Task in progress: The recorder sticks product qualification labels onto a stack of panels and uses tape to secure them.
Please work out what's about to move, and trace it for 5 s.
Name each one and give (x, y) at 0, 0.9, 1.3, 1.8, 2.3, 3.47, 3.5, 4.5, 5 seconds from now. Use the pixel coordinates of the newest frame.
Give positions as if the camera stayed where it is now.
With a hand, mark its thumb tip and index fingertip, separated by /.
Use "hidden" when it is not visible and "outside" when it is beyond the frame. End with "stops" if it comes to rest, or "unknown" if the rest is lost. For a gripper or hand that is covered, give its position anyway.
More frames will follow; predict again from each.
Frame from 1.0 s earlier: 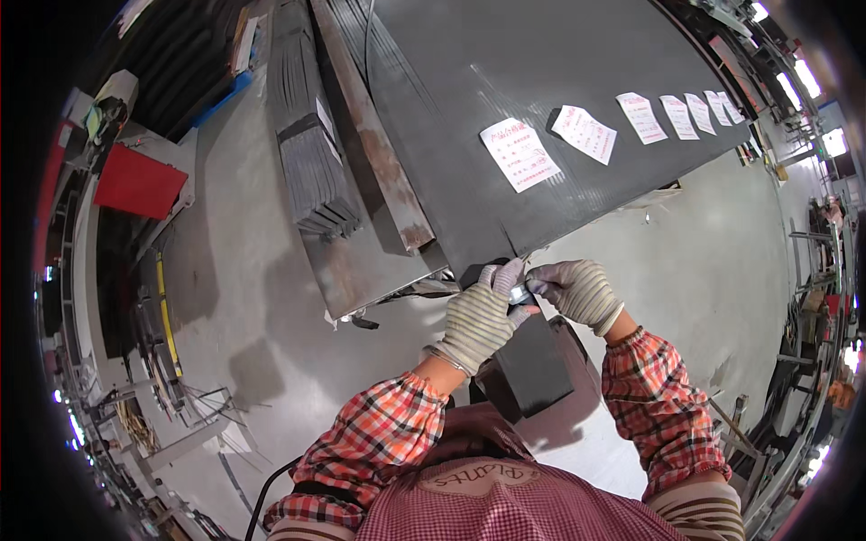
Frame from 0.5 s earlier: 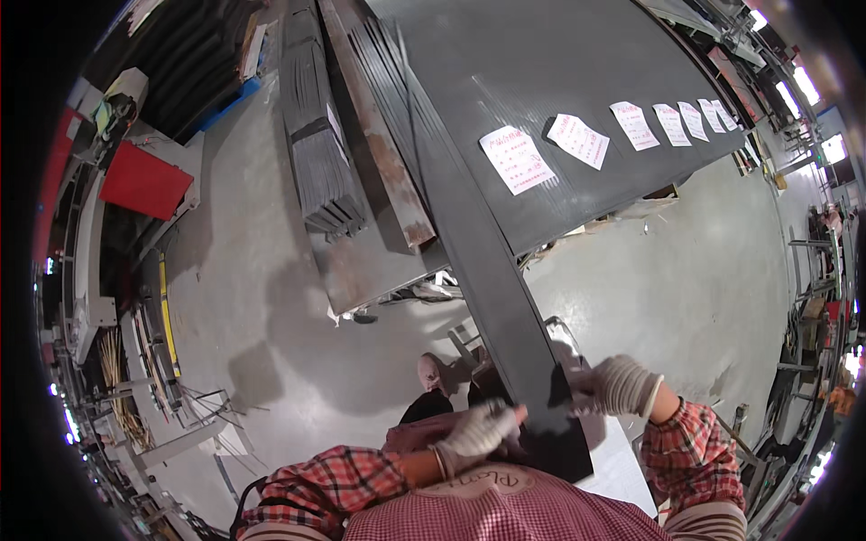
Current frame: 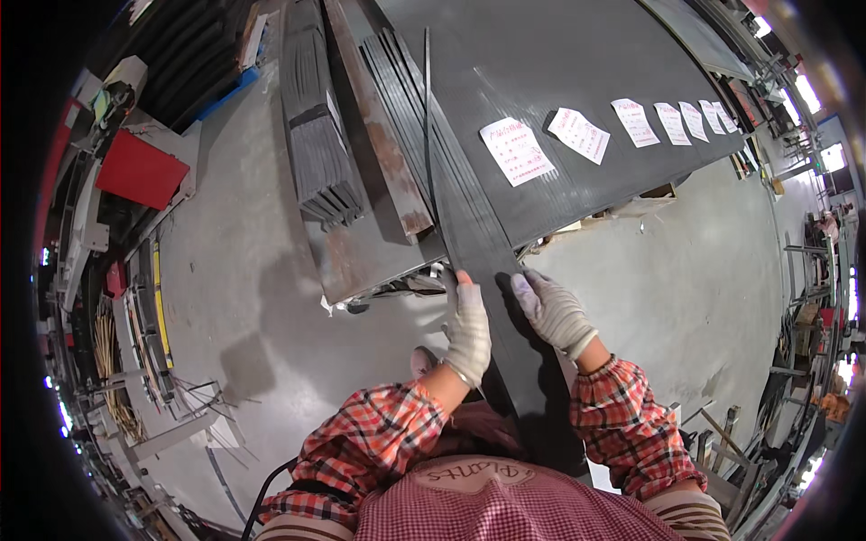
bundle of long gray panels: (484, 257) (486, 262) (486, 262) (469, 222) (476, 239) (492, 274) (492, 277) (497, 305) (503, 320)
black tape roll: (516, 322) (437, 313) (471, 292) (522, 259) (509, 280) (551, 294) (551, 294) (551, 294) (564, 287)
left hand: (470, 283)/(447, 276) (444, 316)/(440, 320) (466, 302)/(472, 307) (509, 267)/(505, 264) (537, 302)/(514, 258) (478, 297)/(465, 293) (481, 299)/(462, 294) (483, 295)/(451, 284) (476, 286)/(464, 279)
right hand: (521, 286)/(529, 269) (541, 275)/(546, 261) (521, 262)/(515, 262) (477, 327)/(516, 266) (535, 284)/(537, 269) (515, 298)/(530, 272) (513, 299)/(530, 272) (514, 298)/(530, 298) (509, 286)/(526, 280)

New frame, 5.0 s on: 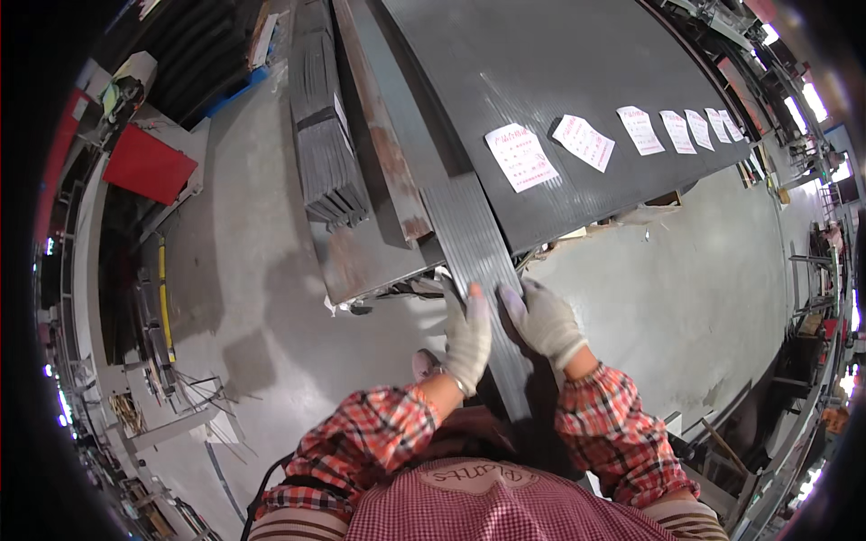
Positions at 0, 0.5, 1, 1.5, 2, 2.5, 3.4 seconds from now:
bundle of long gray panels: (503, 325) (507, 333) (509, 332) (509, 332) (512, 342) (493, 339) (504, 337)
black tape roll: (563, 294) (576, 287) (588, 281) (501, 324) (470, 299) (449, 283) (571, 290)
left hand: (478, 290)/(466, 283) (490, 301)/(467, 283) (420, 254)/(389, 234) (458, 314)/(450, 314) (464, 302)/(468, 297) (442, 280)/(448, 279) (448, 227)/(382, 189)
right hand: (510, 291)/(528, 285) (519, 302)/(532, 296) (653, 268)/(599, 254) (537, 393)/(450, 314) (520, 277)/(499, 285) (487, 322)/(527, 264) (575, 278)/(568, 270)

